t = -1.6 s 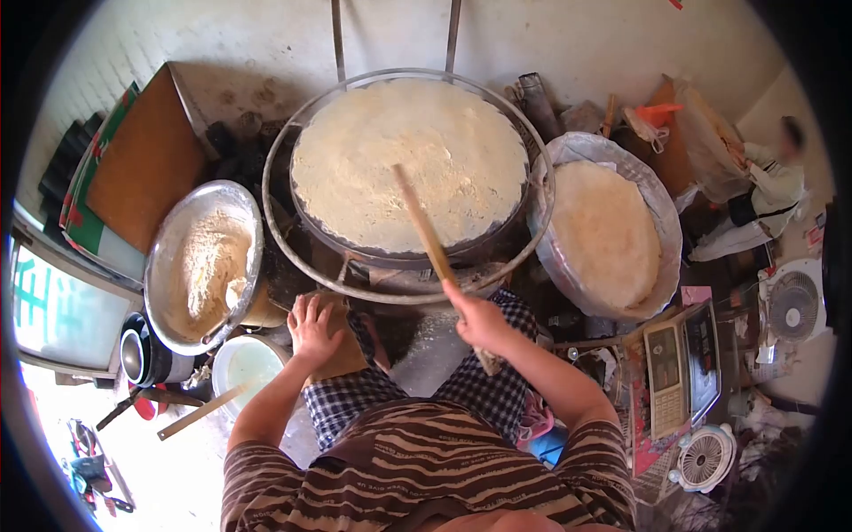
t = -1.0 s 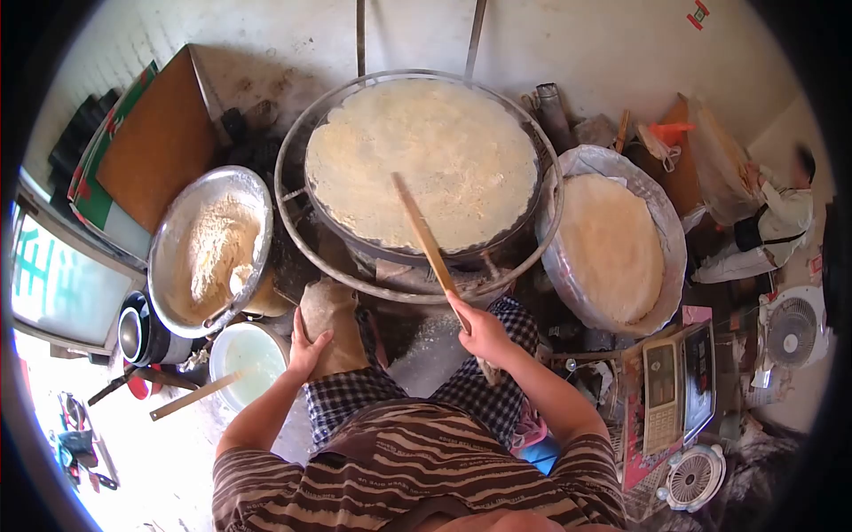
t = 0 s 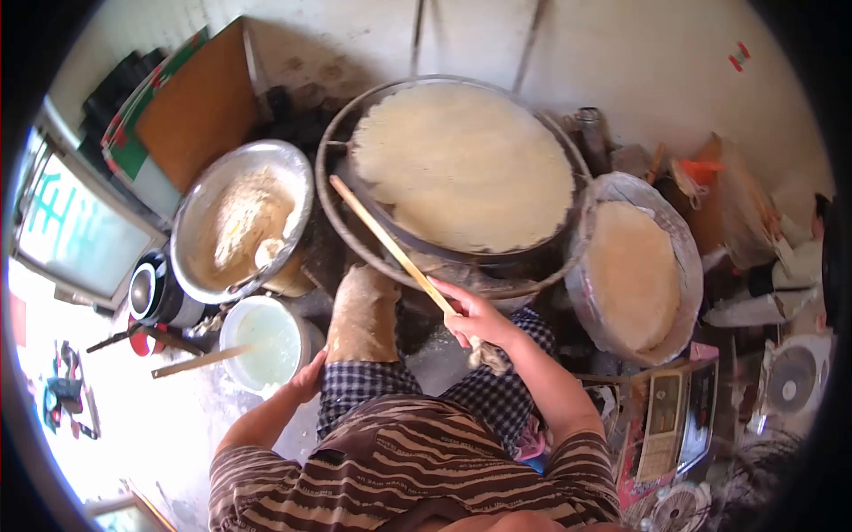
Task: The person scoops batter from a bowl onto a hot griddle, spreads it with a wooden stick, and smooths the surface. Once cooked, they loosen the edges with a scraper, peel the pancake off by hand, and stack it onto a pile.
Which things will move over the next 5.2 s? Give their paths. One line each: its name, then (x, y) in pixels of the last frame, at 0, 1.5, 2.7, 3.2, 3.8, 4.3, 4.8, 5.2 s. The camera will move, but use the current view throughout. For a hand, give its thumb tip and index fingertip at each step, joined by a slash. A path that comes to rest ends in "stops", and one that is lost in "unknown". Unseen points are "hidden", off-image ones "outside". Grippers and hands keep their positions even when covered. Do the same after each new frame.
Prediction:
long flat wooden smoothing stick: (208, 359) (355, 354) (545, 240) (431, 254) (522, 212) (453, 207) (410, 198) (463, 177)
left hand: (325, 348)/(339, 356) (344, 360)/(346, 353) (541, 255)/(541, 234) (424, 262)/(428, 237) (514, 229)/(516, 206) (445, 203)/(446, 189) (402, 208)/(400, 183) (455, 181)/(455, 163)
right hand: (449, 323)/(433, 280) (442, 339)/(440, 321) (538, 347)/(549, 320) (466, 356)/(461, 328) (537, 319)/(544, 289) (469, 293)/(468, 270) (460, 291)/(454, 257) (496, 265)/(495, 234)

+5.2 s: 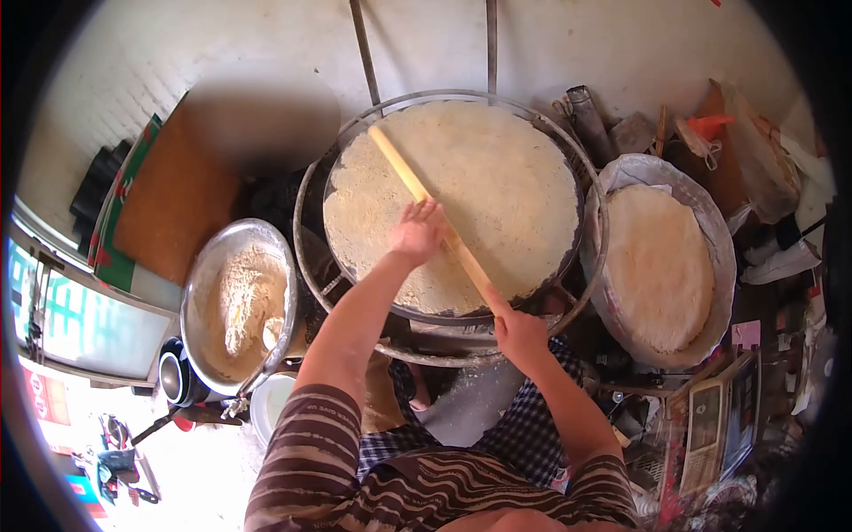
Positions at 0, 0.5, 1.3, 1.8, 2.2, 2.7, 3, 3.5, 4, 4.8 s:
long flat wooden smoothing stick: (443, 229) (384, 286) (425, 286) (446, 334) (427, 303) (559, 275) (486, 264) (468, 330) (487, 266) (566, 276)
left hand: (440, 225)/(437, 204) (381, 285)/(376, 263) (427, 295)/(421, 268) (450, 342)/(445, 319) (429, 313)/(424, 286) (560, 283)/(563, 261) (483, 247)/(486, 234) (472, 353)/(475, 324) (487, 255)/(483, 234) (569, 276)/(567, 253)
right hand: (500, 321)/(493, 286) (465, 372)/(447, 338) (513, 380)/(497, 352) (521, 428)/(511, 397) (518, 384)/(501, 360) (573, 382)/(583, 354) (515, 359)/(511, 332) (536, 422)/(537, 396) (517, 355)/(513, 330) (572, 374)/(574, 350)

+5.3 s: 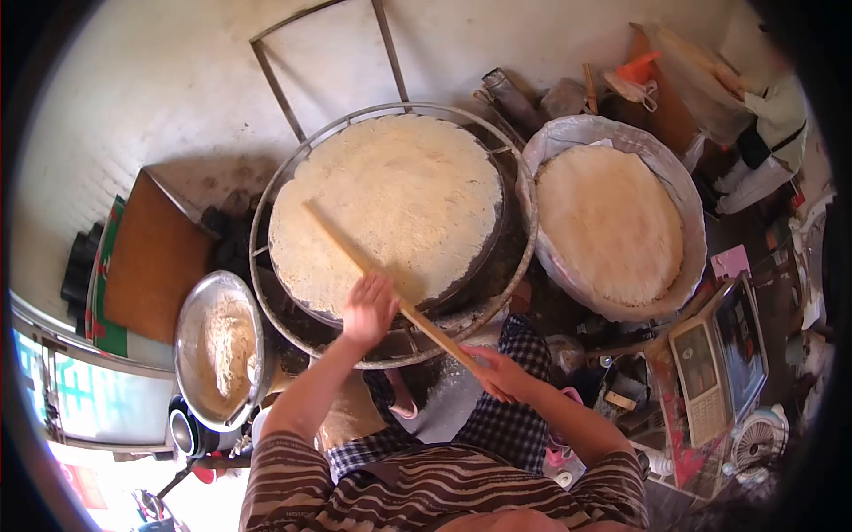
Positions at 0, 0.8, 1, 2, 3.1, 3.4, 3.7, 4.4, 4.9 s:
long flat wooden smoothing stick: (399, 303) (418, 339) (416, 354) (466, 333) (380, 358) (440, 332) (372, 335) (149, 400) (278, 456)
left hand: (395, 300)/(389, 280) (431, 369)/(428, 343) (430, 385)/(425, 354) (471, 365)/(475, 336) (375, 362)/(374, 332) (446, 358)/(449, 326) (372, 335)/(370, 309) (198, 426)/(199, 415) (260, 437)/(258, 434)
right hand: (474, 372)/(462, 351) (502, 444)/(493, 416) (512, 445)/(502, 417) (532, 441)/(532, 414) (466, 428)/(453, 403) (517, 429)/(516, 402) (450, 408)/(439, 387) (551, 372)/(545, 366) (598, 399)/(599, 396)

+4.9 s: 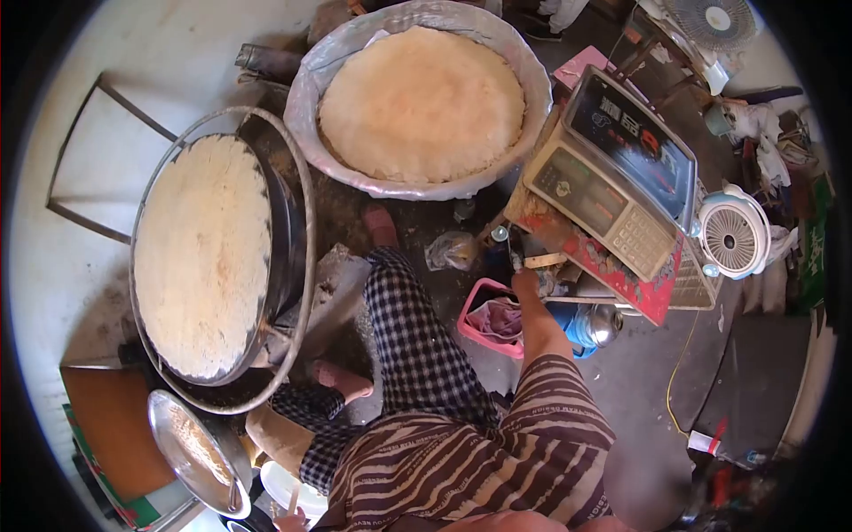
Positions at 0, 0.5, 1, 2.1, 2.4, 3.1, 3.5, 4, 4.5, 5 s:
long flat wooden smoothing stick: (293, 501) (292, 506) (292, 510) outside stops
metal scraper with wooden handle: (543, 259) (531, 263) (522, 266) (199, 394) (185, 432) (197, 421) (216, 405) (215, 391) (192, 406) (195, 405)
left hand: (261, 499)/(261, 498) (222, 460)/(221, 468) (205, 454)/(202, 465) (229, 393)/(238, 392) (247, 398)/(259, 392) (224, 394)/(230, 391) (260, 379)/(266, 376) (194, 398)/(200, 397) (270, 379)/(287, 367) (262, 382)/(271, 372)
right hand: (518, 276)/(518, 271) (521, 260)/(524, 255) (525, 266)/(527, 262) (244, 354)/(233, 341) (217, 387)/(206, 383) (229, 380)/(224, 378) (256, 357)/(240, 353) (256, 335)/(242, 337) (221, 362)/(216, 365) (221, 359)/(218, 361)

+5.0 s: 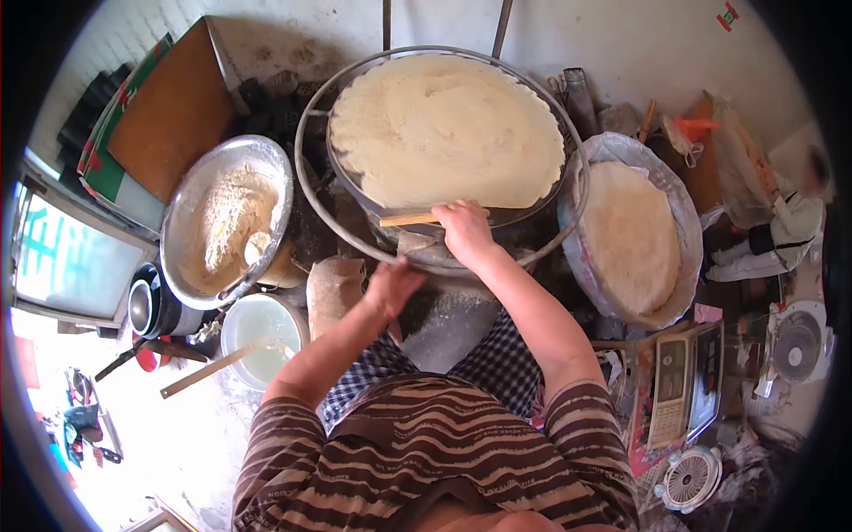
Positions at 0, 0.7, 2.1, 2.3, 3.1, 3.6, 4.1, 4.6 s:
large thin pancake: (446, 133) (446, 133) (453, 115) (452, 129) (467, 118) (483, 99) (482, 70) (533, 32)
metal scraper with wooden handle: (418, 218) (415, 221) (435, 179) (480, 230) (494, 229) (538, 235) (527, 224) (531, 224)
left hand: (398, 260)/(409, 262) (386, 251)/(401, 261) (328, 208)/(326, 202) (316, 211)/(315, 203) (396, 167)/(396, 160) (439, 89)/(426, 87) (449, 30)/(433, 24) (475, 9)/(468, 5)
right hand: (448, 220)/(441, 217) (444, 223)/(441, 224) (464, 188)/(455, 176) (503, 234)/(494, 221) (519, 245)/(518, 226) (559, 257)/(559, 238) (549, 246)/(551, 227) (551, 247)/(553, 227)

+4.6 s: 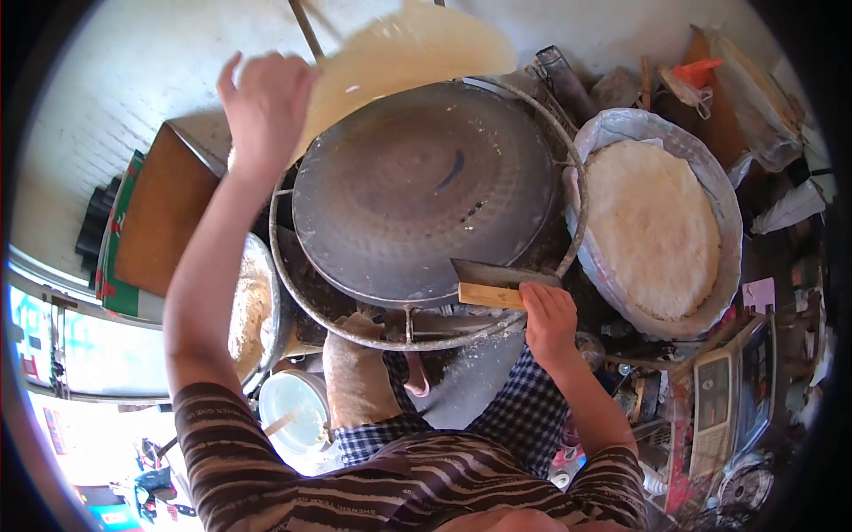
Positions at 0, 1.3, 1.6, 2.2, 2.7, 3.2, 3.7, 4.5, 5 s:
wooden spreading stick with wrapped handle: (324, 434) hidden hidden hidden hidden (307, 415) (264, 441) (307, 419) (317, 416)
large thin pancake: (393, 60) (636, 196) (677, 214) (659, 227) stops
metal scraper with wooden handle: (499, 286) (672, 375) (686, 386) (637, 333) (641, 294) hidden hidden hidden hidden
left hand: (311, 73)/(302, 72) (677, 104)/(680, 117) (612, 142)/(613, 143) (613, 244)/(608, 246) (613, 302)/(631, 276) (327, 412)/(319, 401) (292, 443)/(279, 429) (261, 375)/(260, 374) (255, 398)/(242, 376)
right hand: (531, 306)/(527, 285) (668, 412)/(680, 402) (677, 412)/(684, 407) (640, 353)/(643, 342) (637, 326)/(645, 316) (453, 401)/(445, 388) (298, 431)/(300, 427) (395, 440)/(362, 422) (404, 447)/(376, 428)

